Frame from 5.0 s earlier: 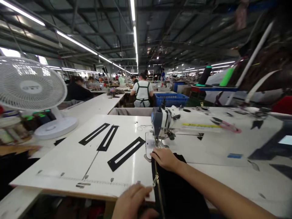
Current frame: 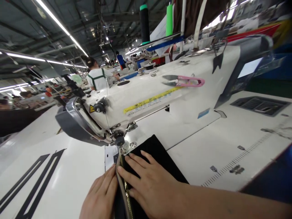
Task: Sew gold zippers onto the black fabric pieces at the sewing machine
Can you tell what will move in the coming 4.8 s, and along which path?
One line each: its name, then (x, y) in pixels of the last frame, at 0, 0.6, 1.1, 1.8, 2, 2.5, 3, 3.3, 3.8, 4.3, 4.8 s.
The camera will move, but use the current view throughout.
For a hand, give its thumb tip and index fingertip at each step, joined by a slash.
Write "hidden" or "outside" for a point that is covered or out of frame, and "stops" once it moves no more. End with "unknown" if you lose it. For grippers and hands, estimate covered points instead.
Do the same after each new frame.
black fabric panel with gold zipper: (150, 179) (146, 189) (144, 172) (142, 166) (143, 165) (146, 157) (146, 161) (143, 167) (143, 167) (142, 167) (140, 167)
black slotted rectangular zipper trim: (124, 195) (130, 196) (131, 179) (131, 175) (129, 175) (123, 171) (126, 174) (130, 175) (130, 175) (130, 174) (128, 176)
left hand: (112, 190)/(122, 172) (114, 187)/(122, 172) (117, 169)/(122, 159) stops
right hand: (128, 192)/(119, 168) (134, 189)/(116, 172) (136, 171)/(121, 157) (138, 170)/(121, 156) (133, 170)/(119, 155) (129, 167)/(120, 153) (130, 167)/(122, 150) (134, 169)/(120, 157) (136, 170)/(119, 158) (133, 165)/(119, 155) (128, 194)/(120, 181)

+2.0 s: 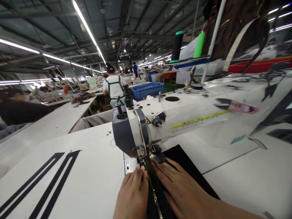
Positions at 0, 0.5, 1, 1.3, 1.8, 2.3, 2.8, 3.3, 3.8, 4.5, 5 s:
black fabric panel with gold zipper: (176, 187) (180, 178) (177, 182) (176, 190) (175, 190) (173, 189) (175, 190) (178, 194) (175, 186) (169, 173) (171, 175)
black slotted rectangular zipper trim: (154, 195) (158, 186) (156, 191) (156, 196) (154, 196) (155, 196) (154, 200) (156, 204) (156, 197) (151, 182) (152, 182)
right hand: (163, 190)/(146, 168) (162, 186)/(150, 166) (162, 186)/(151, 164) (164, 189)/(148, 171) (164, 190)/(146, 172) (162, 184)/(146, 168) outside/(148, 202) (168, 198)/(150, 181) (167, 193)/(148, 174) (156, 166)/(149, 169) (152, 165)/(152, 168)

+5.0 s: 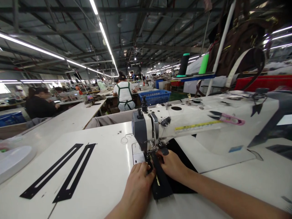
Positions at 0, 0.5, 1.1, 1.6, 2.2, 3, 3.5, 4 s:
black fabric panel with gold zipper: (172, 169) (172, 169) (172, 162) (170, 154) (168, 149) stops
black slotted rectangular zipper trim: (156, 173) (154, 173) (154, 165) (152, 158) stops
left hand: (151, 178)/(157, 169) (147, 184)/(156, 172) (152, 179)/(156, 177) (150, 172)/(155, 168) (148, 164)/(152, 164) (148, 162)/(151, 163) (147, 159)/(150, 164) (146, 161)/(150, 165)
right hand: (156, 160)/(156, 163) (162, 169)/(154, 165) (167, 183)/(154, 176) (163, 170)/(152, 167) (160, 161)/(153, 162) (159, 157)/(154, 159) stops

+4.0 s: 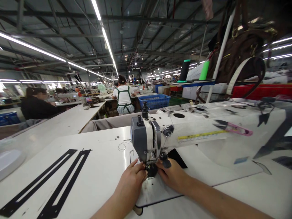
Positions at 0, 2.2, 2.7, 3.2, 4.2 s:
black fabric panel with gold zipper: (170, 157) hidden (173, 181) (180, 187) (179, 175)
black slotted rectangular zipper trim: (151, 167) hidden (171, 173) (171, 171) (177, 165)

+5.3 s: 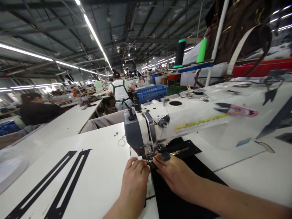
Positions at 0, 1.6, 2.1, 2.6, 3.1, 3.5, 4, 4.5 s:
black fabric panel with gold zipper: (178, 172) (164, 205) outside (181, 206) (184, 199) (179, 188) (183, 192) (180, 190)
black slotted rectangular zipper trim: (172, 154) (169, 199) (189, 194) (197, 186) (160, 201) (158, 192) (160, 193) (161, 195)
left hand: (148, 168)/(150, 171) outside (170, 187)/(170, 183) (154, 168)/(153, 174) outside (153, 196)/(161, 187) (152, 200)/(160, 183) (150, 199)/(155, 176)

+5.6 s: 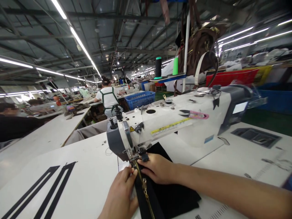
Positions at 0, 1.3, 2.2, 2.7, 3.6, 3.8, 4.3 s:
black fabric panel with gold zipper: (162, 186) (154, 171) (153, 166) (151, 167) (151, 169) (150, 163) (154, 166)
black slotted rectangular zipper trim: (144, 189) (140, 177) (138, 173) (138, 174) (137, 177) (135, 172) (138, 173)
left hand: (136, 191)/(141, 173) (133, 180)/(140, 175) (133, 186)/(141, 181) (131, 184)/(140, 180) (132, 190)/(138, 182) (132, 195)/(136, 182) (136, 190)/(142, 186)
right hand: (143, 173)/(138, 168) (143, 173)/(136, 167) (141, 171)/(138, 171) (139, 170)/(136, 170) (147, 201)/(136, 187) (143, 182)/(138, 184) (150, 187)/(140, 182)

